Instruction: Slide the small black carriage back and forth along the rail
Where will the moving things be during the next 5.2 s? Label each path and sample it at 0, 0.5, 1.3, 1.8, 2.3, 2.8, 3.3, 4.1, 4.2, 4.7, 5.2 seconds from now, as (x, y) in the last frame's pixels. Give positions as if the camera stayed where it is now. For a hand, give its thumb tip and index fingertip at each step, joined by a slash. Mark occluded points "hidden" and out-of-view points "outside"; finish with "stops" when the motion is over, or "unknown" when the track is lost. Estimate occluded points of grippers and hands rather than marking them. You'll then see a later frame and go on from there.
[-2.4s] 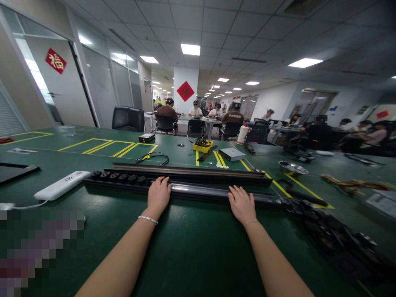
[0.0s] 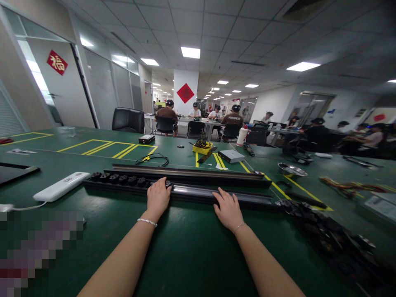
small black carriage: (168, 184) (169, 185) (169, 185) (170, 184) (170, 185) (171, 186) (176, 186) (176, 186) stops
left hand: (169, 187)/(165, 179) (170, 187)/(165, 188) (171, 187)/(166, 187) (172, 188)/(167, 187) (172, 188)/(168, 187) (173, 189)/(168, 187) (175, 190)/(172, 187) (175, 189)/(173, 187) (175, 189)/(173, 187) (177, 191)/(176, 187) (178, 191)/(177, 187)

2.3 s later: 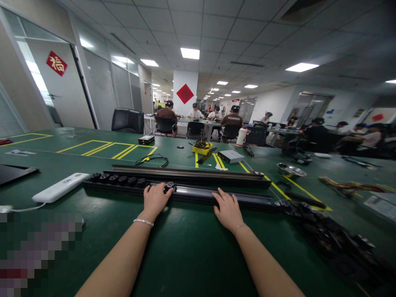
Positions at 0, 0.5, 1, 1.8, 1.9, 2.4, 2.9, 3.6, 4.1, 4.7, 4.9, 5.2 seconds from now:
small black carriage: (170, 186) (171, 186) (175, 186) (176, 187) (176, 187) (179, 187) (179, 187) (179, 187) (180, 187) (183, 188) stops
left hand: (172, 189)/(167, 188) (172, 189)/(168, 187) (174, 190)/(172, 187) (174, 190)/(173, 188) (174, 190)/(173, 188) (177, 191)/(176, 188) (177, 192)/(176, 187) (178, 192)/(176, 187) (179, 193)/(177, 187) (182, 197)/(180, 187) stops

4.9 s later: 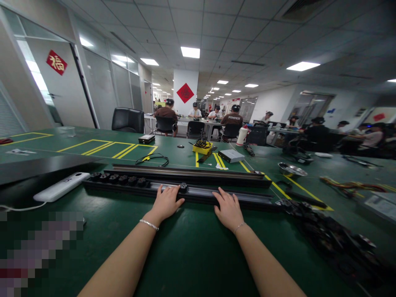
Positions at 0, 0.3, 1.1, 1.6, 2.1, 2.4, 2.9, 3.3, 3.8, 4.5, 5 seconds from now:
small black carriage: (184, 187) (185, 187) (186, 188) (187, 188) (187, 188) (188, 188) (189, 188) (190, 188) stops

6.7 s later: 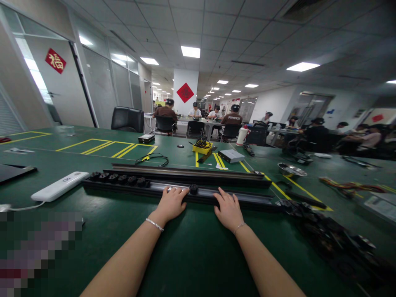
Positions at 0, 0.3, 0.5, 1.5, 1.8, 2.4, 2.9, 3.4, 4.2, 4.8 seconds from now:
small black carriage: (194, 189) (195, 189) (195, 189) (197, 189) (197, 190) (197, 189) (200, 190) (201, 191) (205, 190) (205, 191)
right hand: (218, 207)/(214, 196) (217, 206)/(214, 196) (218, 207)/(214, 196) (218, 207)/(214, 196) (218, 207)/(214, 196) (218, 206)/(213, 192) (214, 206)/(206, 190) (209, 203)/(200, 189) (211, 203)/(204, 190) (209, 201)/(203, 191)

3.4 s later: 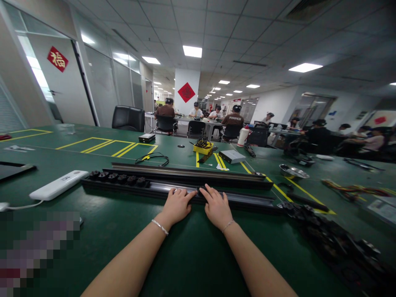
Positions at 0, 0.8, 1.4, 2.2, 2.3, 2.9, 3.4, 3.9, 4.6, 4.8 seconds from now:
small black carriage: (202, 191) (205, 191) (206, 192) (207, 192) (208, 192) (209, 192) stops
right hand: (210, 204)/(200, 189) (211, 204)/(204, 191) (210, 202)/(204, 192) (207, 194)/(207, 193) (208, 193)/(207, 194) (209, 194)/(209, 195) (210, 194)/(209, 186) (210, 193)/(207, 188) stops

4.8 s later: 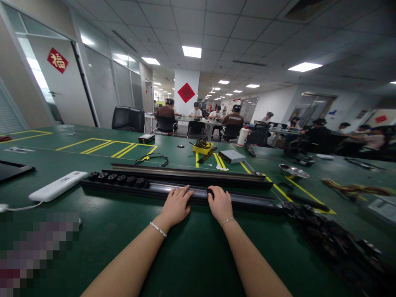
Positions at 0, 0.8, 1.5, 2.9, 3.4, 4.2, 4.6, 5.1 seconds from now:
right hand: (211, 194)/(208, 189) (214, 194)/(211, 190) (214, 194)/(209, 193) (216, 195)/(212, 194) (216, 195)/(212, 194) (219, 195)/(214, 195) stops

